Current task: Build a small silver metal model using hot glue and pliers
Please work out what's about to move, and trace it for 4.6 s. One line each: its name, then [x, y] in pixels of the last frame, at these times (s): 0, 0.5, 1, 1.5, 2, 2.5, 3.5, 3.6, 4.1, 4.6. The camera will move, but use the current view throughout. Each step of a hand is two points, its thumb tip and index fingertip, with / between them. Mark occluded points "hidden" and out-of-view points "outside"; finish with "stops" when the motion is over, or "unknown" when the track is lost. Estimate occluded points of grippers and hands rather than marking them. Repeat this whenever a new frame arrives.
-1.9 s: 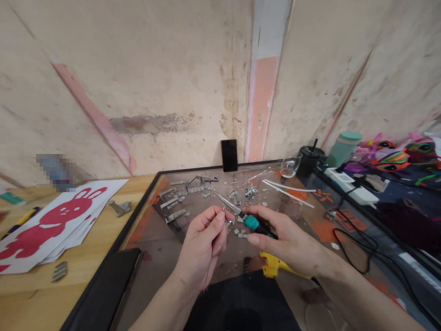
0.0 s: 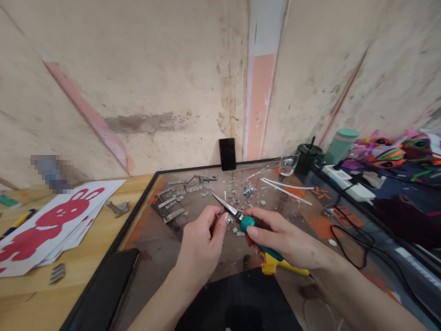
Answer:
teal-handled needle-nose pliers: [245, 222] [243, 221] [247, 226] [245, 218] [247, 219] [250, 224] [246, 241] [246, 231] [248, 215] [242, 222]
thin silver metal wire: [224, 213] [218, 211] [219, 213] [220, 211] [223, 212] [221, 216] [215, 227] [212, 217] [222, 207] [218, 208]
left hand: [227, 218]/[227, 223] [220, 215]/[223, 220] [221, 213]/[222, 225] [222, 212]/[223, 221] [228, 210]/[228, 219] [225, 211]/[230, 217] [224, 227]/[221, 241] [218, 216]/[223, 224] [226, 205]/[228, 214] [221, 210]/[223, 214]
right hand: [246, 230]/[243, 233] [243, 235]/[237, 228] [247, 239]/[240, 228] [245, 231]/[237, 223] [247, 232]/[242, 224] [248, 239]/[240, 224] [246, 242]/[245, 245] [244, 244]/[238, 234] [245, 228]/[242, 222] [239, 221]/[241, 229]

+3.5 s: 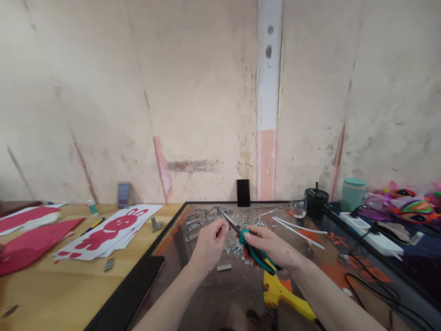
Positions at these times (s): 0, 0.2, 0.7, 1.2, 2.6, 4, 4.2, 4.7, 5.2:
teal-handled needle-nose pliers: [244, 236] [244, 230] [249, 226] [246, 234] [247, 229] [251, 225] [253, 225] [249, 226] [249, 228]
thin silver metal wire: [225, 225] [224, 220] [232, 220] stops
left hand: [231, 225]/[228, 237] [228, 219]/[231, 228] [235, 219]/[236, 227] [232, 226]/[233, 229] [232, 223]/[232, 228] [233, 220]/[235, 225] stops
right hand: [242, 232]/[244, 243] [241, 233]/[240, 236] [246, 234]/[245, 232] [243, 232]/[245, 241] [244, 235]/[246, 237] [248, 232]/[247, 223] [249, 234]/[248, 220] [246, 234]/[243, 226] [246, 235]/[243, 225]

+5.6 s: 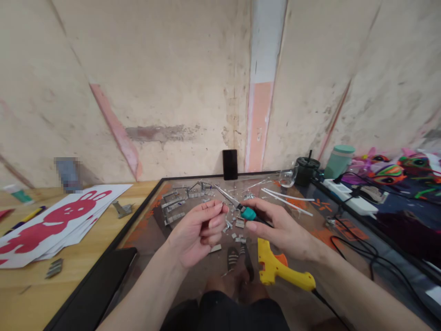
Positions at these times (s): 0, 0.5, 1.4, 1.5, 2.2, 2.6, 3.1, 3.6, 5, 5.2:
left hand: [223, 205]/[226, 211] [219, 202]/[223, 210] [222, 207]/[225, 203] [222, 207]/[226, 204] [224, 206]/[221, 209] [229, 210]/[233, 219] [223, 210]/[221, 225] [225, 207]/[224, 218] [226, 209]/[226, 221] [230, 208]/[232, 220]
right hand: [246, 225]/[238, 209] [247, 223]/[239, 209] [246, 224]/[244, 207] [246, 225]/[244, 207] [245, 226]/[238, 218] [248, 232]/[237, 217] [242, 224]/[238, 219] [245, 226]/[238, 219] [246, 227]/[241, 224] [247, 226]/[240, 221]

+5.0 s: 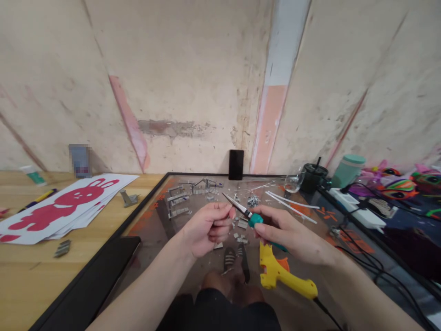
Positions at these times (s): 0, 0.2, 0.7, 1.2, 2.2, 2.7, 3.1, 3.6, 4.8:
left hand: [232, 207]/[231, 218] [236, 206]/[238, 218] [236, 209]/[238, 221] [236, 206]/[241, 217] [235, 206]/[238, 218] [232, 207]/[231, 220] [236, 208]/[238, 219] [238, 208]/[241, 221] [237, 207]/[239, 217]
right hand: [252, 226]/[246, 223] [253, 225]/[246, 219] [251, 225]/[246, 221] [251, 222]/[251, 226] [253, 227]/[247, 222] [247, 224]/[245, 224] [254, 225]/[247, 218] [254, 223]/[250, 212] [249, 224]/[245, 220]

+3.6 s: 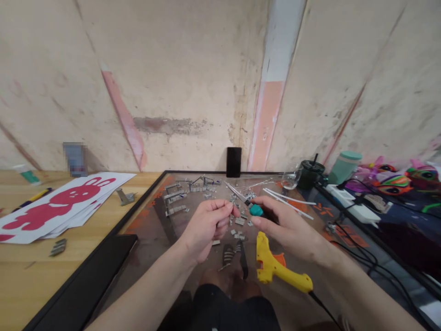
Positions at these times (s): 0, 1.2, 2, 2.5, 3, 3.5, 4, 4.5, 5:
thin silver metal wire: [230, 204] [229, 203] [221, 196] [222, 196] [224, 195] [224, 198] [225, 196] [230, 197] [228, 198]
left hand: [234, 204]/[237, 217] [233, 204]/[235, 213] [225, 196]/[227, 205] unknown
right hand: [250, 219]/[247, 209] [245, 221]/[241, 217] [245, 221]/[240, 214] [244, 218]/[241, 218] [249, 211]/[245, 211] [248, 215]/[247, 215] [250, 214]/[247, 216] [260, 210]/[254, 216] [257, 214]/[252, 218]

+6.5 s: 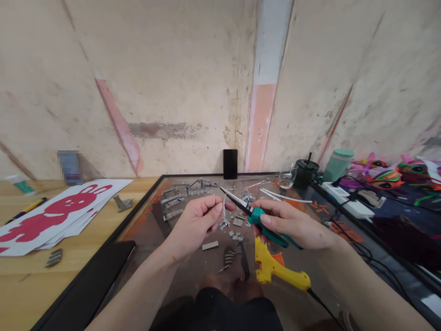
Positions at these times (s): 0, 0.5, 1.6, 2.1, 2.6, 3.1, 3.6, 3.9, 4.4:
teal-handled needle-nose pliers: [255, 215] [255, 208] [255, 220] [259, 220] [261, 218] [265, 214] [260, 220] [263, 219] [259, 222]
thin silver metal wire: [224, 205] [203, 204] [212, 197] [222, 177] [220, 191] [229, 191] [231, 192] [236, 192] [246, 194]
left hand: [227, 203]/[234, 209] [203, 188]/[209, 181] [215, 196]/[215, 196] [223, 200]/[214, 203] [219, 199]/[211, 202] [227, 207]/[222, 213] [228, 210]/[223, 217] [231, 211]/[227, 216] [236, 217]/[237, 218]
right hand: [259, 217]/[254, 221] [263, 193]/[247, 213] [260, 232]/[245, 220] [257, 236]/[248, 210] [258, 230]/[248, 210] [261, 228]/[252, 207] [261, 236]/[247, 217] [265, 233]/[247, 214] [263, 229]/[245, 221]

